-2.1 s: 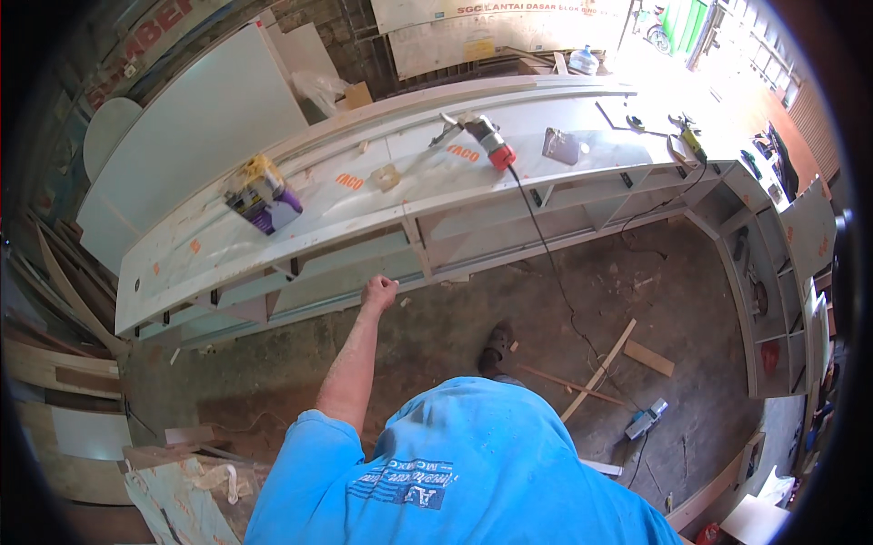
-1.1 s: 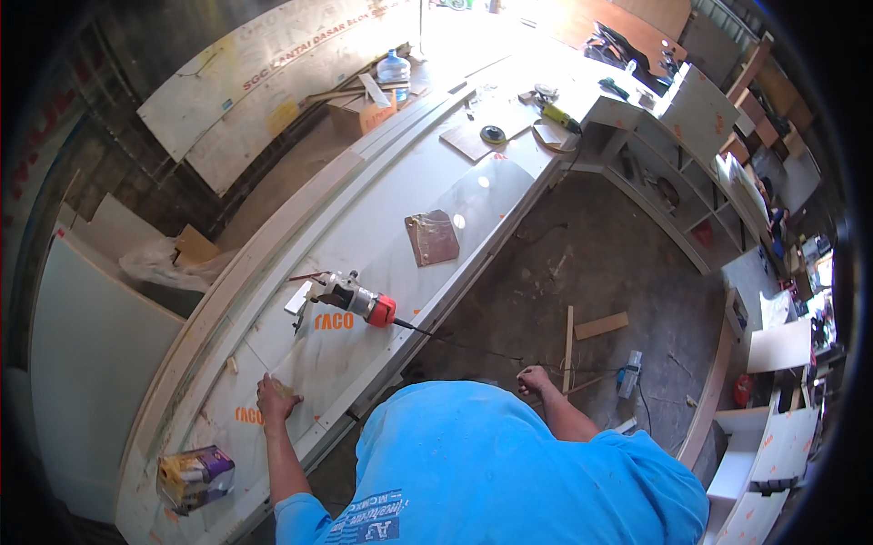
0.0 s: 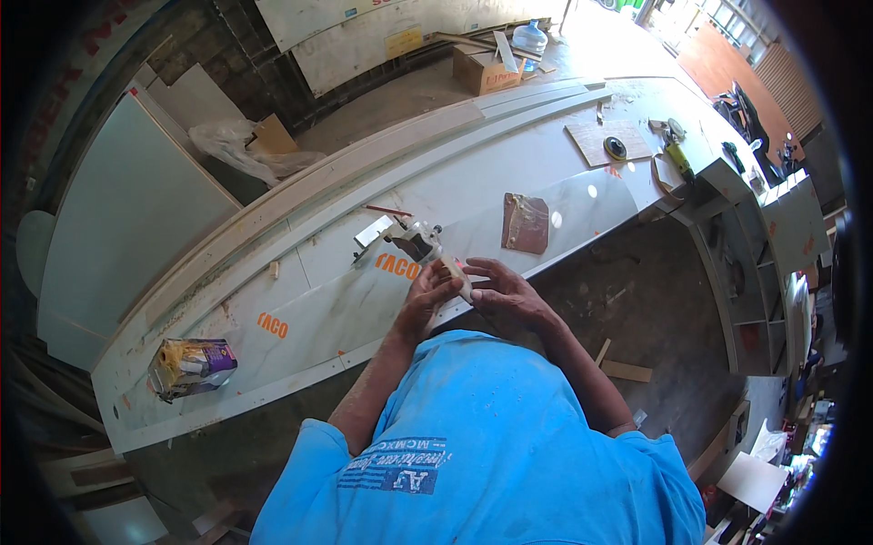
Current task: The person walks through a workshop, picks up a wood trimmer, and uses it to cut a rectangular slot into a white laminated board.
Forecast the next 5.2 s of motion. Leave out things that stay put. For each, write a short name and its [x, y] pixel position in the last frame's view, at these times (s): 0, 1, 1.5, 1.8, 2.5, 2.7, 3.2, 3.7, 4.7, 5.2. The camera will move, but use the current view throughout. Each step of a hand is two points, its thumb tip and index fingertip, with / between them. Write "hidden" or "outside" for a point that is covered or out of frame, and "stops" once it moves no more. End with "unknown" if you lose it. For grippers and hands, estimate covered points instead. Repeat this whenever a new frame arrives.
red and silver wood trimmer: [420, 247] [432, 257] [513, 259] [532, 281] [524, 290] [525, 291] [524, 291] [525, 290] [525, 291] [520, 303]
square translucent trimmer base plate: [456, 277] [543, 256] [588, 248] [592, 279] [569, 290] [567, 289] [567, 289] [568, 288] [567, 294] [566, 304]
left hand: [458, 283]/[454, 260] [441, 238]/[427, 232] [530, 298]/[516, 250] [539, 318]/[533, 268] [532, 334]/[528, 284] [536, 337]/[527, 283] [531, 332]/[526, 285] [534, 336]/[529, 290] [534, 337]/[530, 293] [534, 347]/[533, 302]
right hand: [477, 294]/[470, 264] [566, 271]/[544, 253] [582, 293]/[596, 240] [575, 327]/[596, 269] [557, 333]/[576, 280] [555, 331]/[575, 278] [555, 333]/[574, 278] [553, 331]/[574, 277] [544, 327]/[566, 270] [539, 342]/[563, 282]

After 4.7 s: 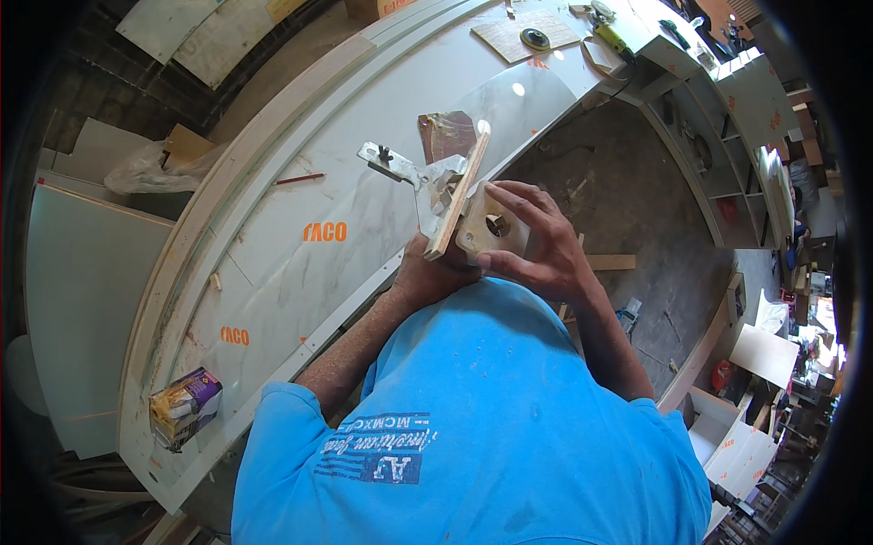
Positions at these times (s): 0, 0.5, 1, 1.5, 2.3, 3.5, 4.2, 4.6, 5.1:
red and silver wood trimmer: [454, 225] [456, 237] [453, 230] [452, 226] [447, 231] [469, 241] [464, 239] [460, 236] [455, 241]
square translucent trimmer base plate: [494, 226] [494, 239] [487, 228] [486, 224] [491, 243] [504, 262] [497, 259] [491, 250] [494, 260]
left hand: [484, 270]/[465, 222] [489, 279]/[474, 229] [491, 275]/[476, 226] [481, 281]/[462, 224] [475, 266]/[467, 228] [487, 288]/[484, 234] [482, 287]/[483, 236] [483, 283]/[478, 223] [482, 286]/[477, 236]
right hand: [483, 266]/[494, 189] [482, 285]/[493, 206] [484, 284]/[485, 205] [475, 267]/[478, 211] [498, 210]/[486, 199] [492, 257]/[486, 229] [481, 268]/[486, 229] [479, 243]/[484, 217] [493, 234]/[486, 236]

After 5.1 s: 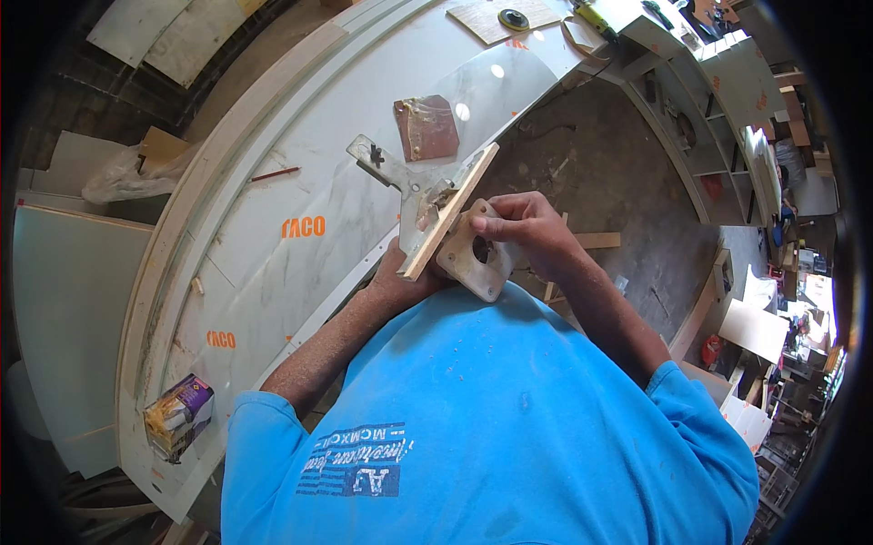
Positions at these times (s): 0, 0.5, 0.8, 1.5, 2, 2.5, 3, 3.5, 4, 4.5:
red and silver wood trimmer: [436, 232] [445, 216] [480, 215] [610, 218] [625, 302] [604, 456] outside outside outside outside
square translucent trimmer base plate: [477, 251] [484, 234] [498, 202] [626, 158] [671, 258] [662, 442] outside outside outside outside
left hand: [467, 276]/[459, 225] [482, 269]/[471, 216] [502, 260]/[495, 208] [606, 226]/[590, 201] [654, 244]/[659, 234] [657, 445]/[669, 425] outside/[591, 544] outside outside outside
right hand: [475, 224]/[468, 226] [478, 210]/[473, 221] [535, 172]/[513, 166] [596, 266]/[605, 243] [586, 338]/[601, 326] [565, 461]/[575, 450] outside/[528, 539] outside outside outside

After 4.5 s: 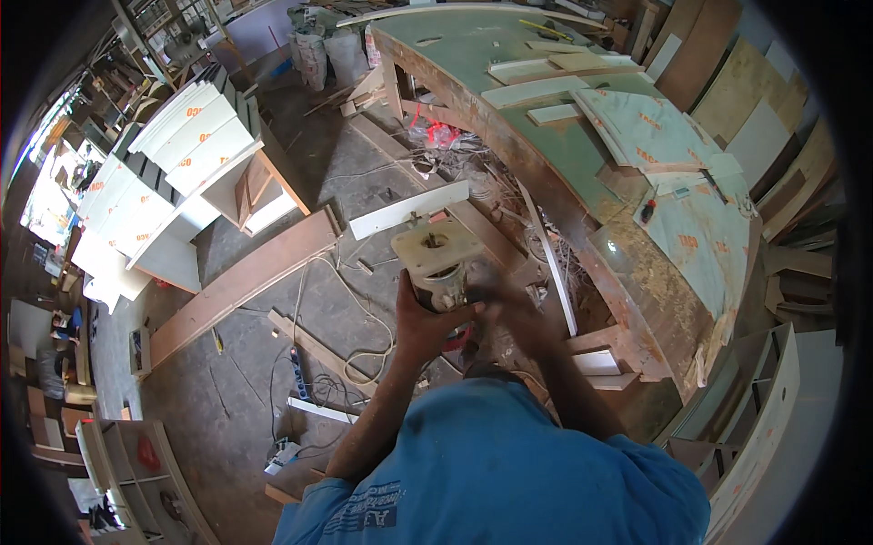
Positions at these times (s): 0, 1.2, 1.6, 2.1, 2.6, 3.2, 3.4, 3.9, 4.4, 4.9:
red and silver wood trimmer: [442, 290] [465, 144] [456, 137] [450, 132] [451, 136] [398, 146] [362, 144] [258, 199] [197, 172] [353, 93]
square translucent trimmer base plate: [436, 245] [476, 133] [467, 123] [470, 122] [474, 123] [415, 124] [375, 130] [233, 199] [137, 170] [386, 33]
left hand: [477, 303]/[439, 265] [466, 163]/[465, 137] [449, 153]/[460, 129] [451, 145]/[457, 124] [461, 151]/[449, 131] [420, 152]/[393, 141] [381, 147]/[354, 143] [268, 184]/[251, 200] [175, 165]/[166, 193] [352, 73]/[363, 100]
right hand: [487, 314]/[476, 288] [490, 116]/[487, 129] [473, 108]/[476, 124] [475, 105]/[476, 124] [469, 108]/[470, 126] [404, 109]/[408, 123] [371, 112]/[369, 126] [288, 155]/[291, 168] [278, 219]/[237, 251] [327, 268]/[318, 293]

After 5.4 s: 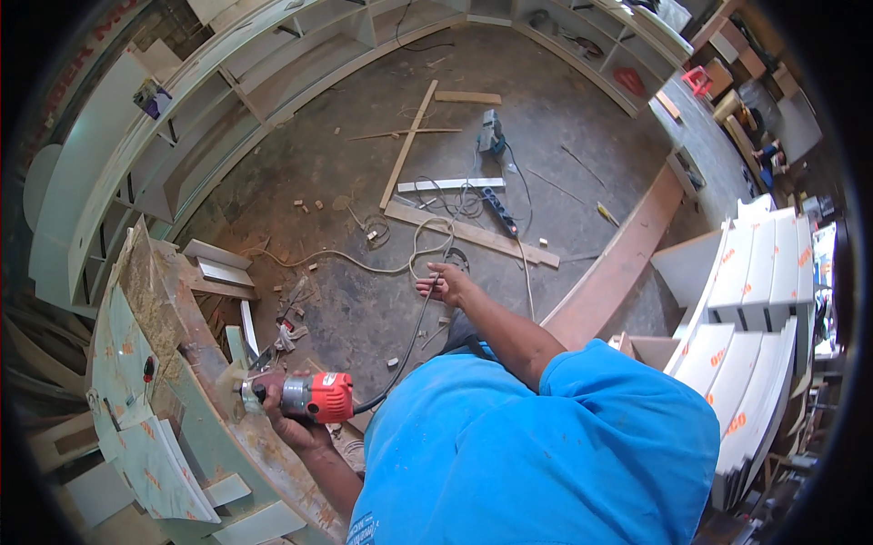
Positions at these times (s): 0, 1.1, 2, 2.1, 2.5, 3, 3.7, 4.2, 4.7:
red and silver wood trimmer: [297, 396] [408, 120] [320, 301] [315, 367] [316, 466] [220, 448] [134, 338] [229, 288] [275, 294]
square translucent trimmer base plate: [235, 391] [366, 102] [256, 322] [260, 394] [298, 510] [204, 483] [139, 384] [217, 290] [269, 305]
left hand: [272, 391]/[272, 372] [396, 109]/[395, 114] [299, 299]/[297, 295] [298, 366]/[295, 358] [292, 482]/[294, 470] [193, 465]/[200, 441] [120, 420]/[138, 391] [198, 508]/[207, 520] [161, 373]/[147, 373]
right hand: [428, 263]/[427, 272] [572, 134]/[571, 136] [411, 87]/[407, 92] [374, 152]/[371, 165] [395, 429]/[393, 425] [268, 435]/[237, 416] [135, 346]/[131, 332] [212, 261]/[211, 269] [262, 270]/[265, 269]

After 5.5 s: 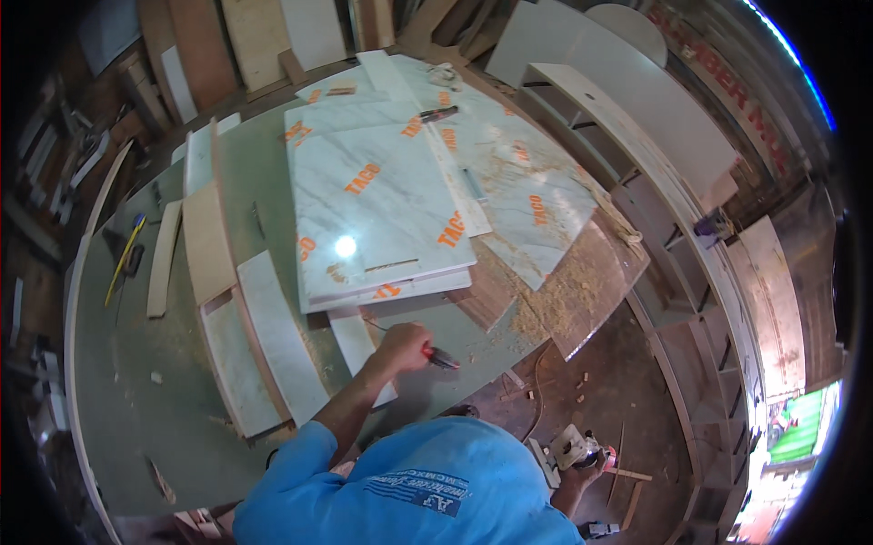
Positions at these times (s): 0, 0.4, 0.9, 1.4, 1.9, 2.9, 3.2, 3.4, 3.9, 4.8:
red and silver wood trimmer: [584, 455] [587, 431] [587, 458] [587, 460] [581, 482] [607, 480] [620, 471] [629, 459] [671, 422] [641, 431]
square translucent trimmer base plate: [569, 446] [568, 424] [569, 449] [570, 447] [567, 468] [592, 468] [604, 462] [611, 451] [638, 420] [596, 451]
red and black handled screwdriver: [436, 356] [384, 382] [384, 382] [384, 382] [384, 382] [384, 382] [384, 382] [384, 382] [384, 382] hidden
white marble-patterned laminated board: [379, 202] [379, 202] [387, 203] [401, 208] [424, 209] [569, 286] [577, 281] [577, 272] [609, 288] [620, 293]
left hand: [424, 355]/[424, 349] [360, 331]/[348, 322] [358, 292]/[334, 297] [376, 292]/[378, 302] [404, 268]/[410, 280] [573, 369]/[569, 364] [583, 361]/[580, 359] [578, 350]/[574, 350] [593, 357]/[577, 364] [684, 402]/[678, 399]
right hand: [602, 449]/[596, 439] [604, 425]/[596, 416] [605, 452]/[598, 442] [604, 455]/[597, 444] [600, 482]/[599, 473] [619, 483]/[615, 475] [634, 470]/[632, 464] [641, 457]/[638, 451] [671, 420]/[668, 413] [629, 445]/[631, 425]

